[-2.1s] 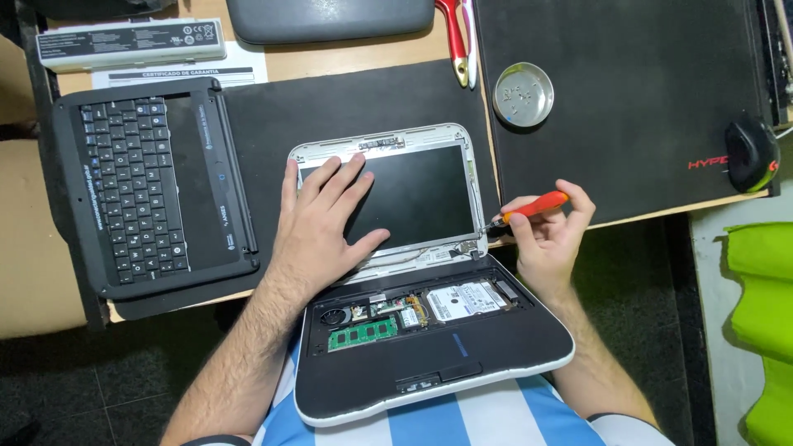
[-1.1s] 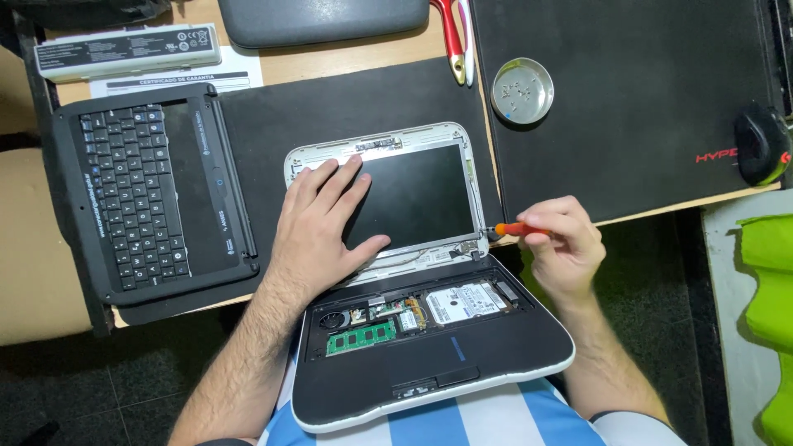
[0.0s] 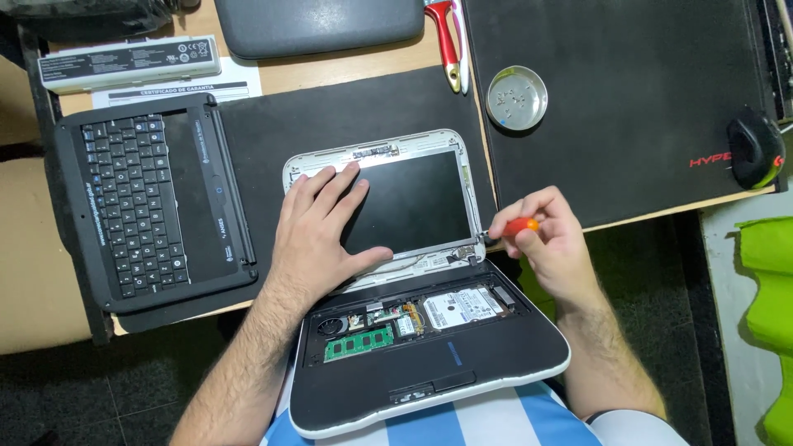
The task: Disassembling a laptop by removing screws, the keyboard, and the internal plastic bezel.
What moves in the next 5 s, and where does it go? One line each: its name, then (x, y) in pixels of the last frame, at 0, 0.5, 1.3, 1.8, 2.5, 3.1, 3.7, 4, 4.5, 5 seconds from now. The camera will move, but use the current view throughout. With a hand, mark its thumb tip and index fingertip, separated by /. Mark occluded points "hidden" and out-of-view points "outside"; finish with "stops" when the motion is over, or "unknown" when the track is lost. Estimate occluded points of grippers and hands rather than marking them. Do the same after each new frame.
red and orange screwdriver: (514, 228) (505, 220) (523, 217) (517, 216) (598, 89) (376, 203) (321, 235) (319, 241) (303, 277) (289, 298)
left hand: (390, 253)/(366, 184) (389, 253)/(364, 187) (390, 255)/(366, 188) (390, 255)/(366, 189) (351, 229)/(361, 192) (318, 236)/(330, 193) (310, 282)/(308, 223) (311, 290)/(309, 224) stops
right hand: (521, 232)/(525, 214) (533, 216)/(505, 199) (533, 211)/(531, 199) (531, 208)/(530, 196) (579, 83)/(574, 87) (365, 228)/(367, 234) (320, 252)/(313, 218) (316, 255)/(309, 225) (303, 285)/(285, 267) (286, 304)/(260, 300)

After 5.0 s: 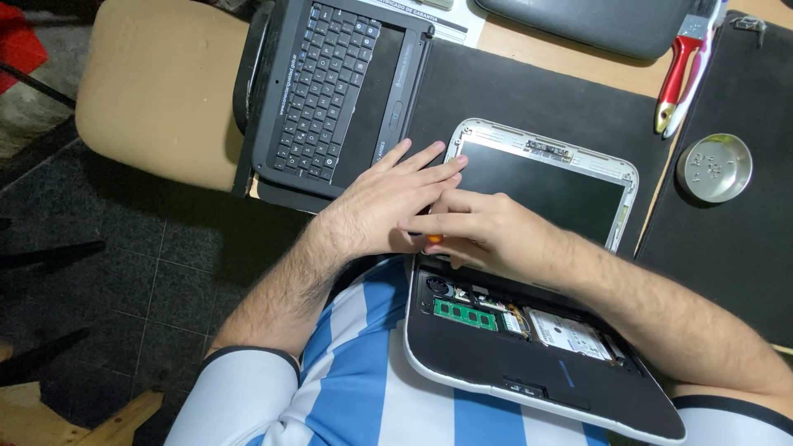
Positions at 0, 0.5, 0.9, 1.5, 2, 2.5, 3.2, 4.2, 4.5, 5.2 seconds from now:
red and orange screwdriver: (435, 237) (443, 221) (445, 219) (443, 211) (456, 200) (454, 204) (450, 220) (711, 181) outside (727, 216)
left hand: (429, 242)/(458, 182) (428, 245)/(456, 183) (426, 245)/(460, 178) (424, 244)/(449, 191) (425, 245)/(447, 198) (422, 245)/(454, 182) (425, 244)/(460, 178) (428, 238)/(464, 177) (434, 217)/(463, 175) (435, 200)/(468, 166)
right hand: (429, 241)/(409, 225) (449, 214)/(425, 212) (450, 204)/(424, 208) (450, 204)/(427, 214) (457, 200)/(430, 191) (452, 208)/(430, 201) (438, 240)/(432, 212) (670, 179)/(683, 167) outside (711, 211)/(682, 214)

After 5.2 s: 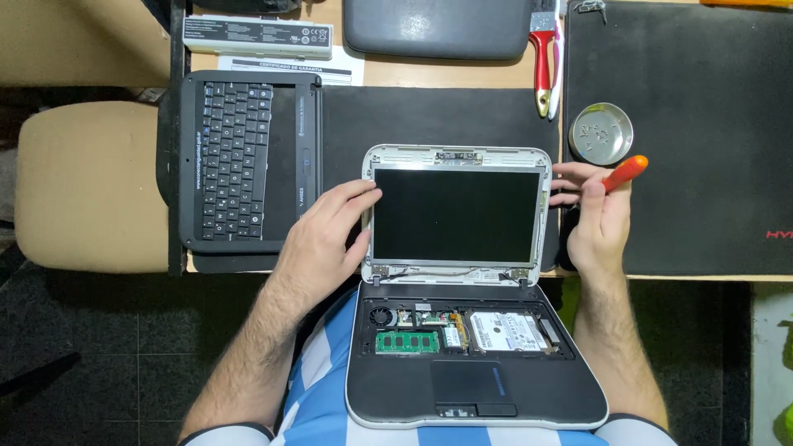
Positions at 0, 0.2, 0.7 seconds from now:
red and orange screwdriver: (616, 178) (616, 174) (568, 184)
left hand: (363, 231)/(382, 193) (363, 224)/(367, 170) (370, 221)/(371, 178)
right hand: (600, 178)/(583, 185) (601, 175)/(588, 188) (565, 193)/(591, 166)

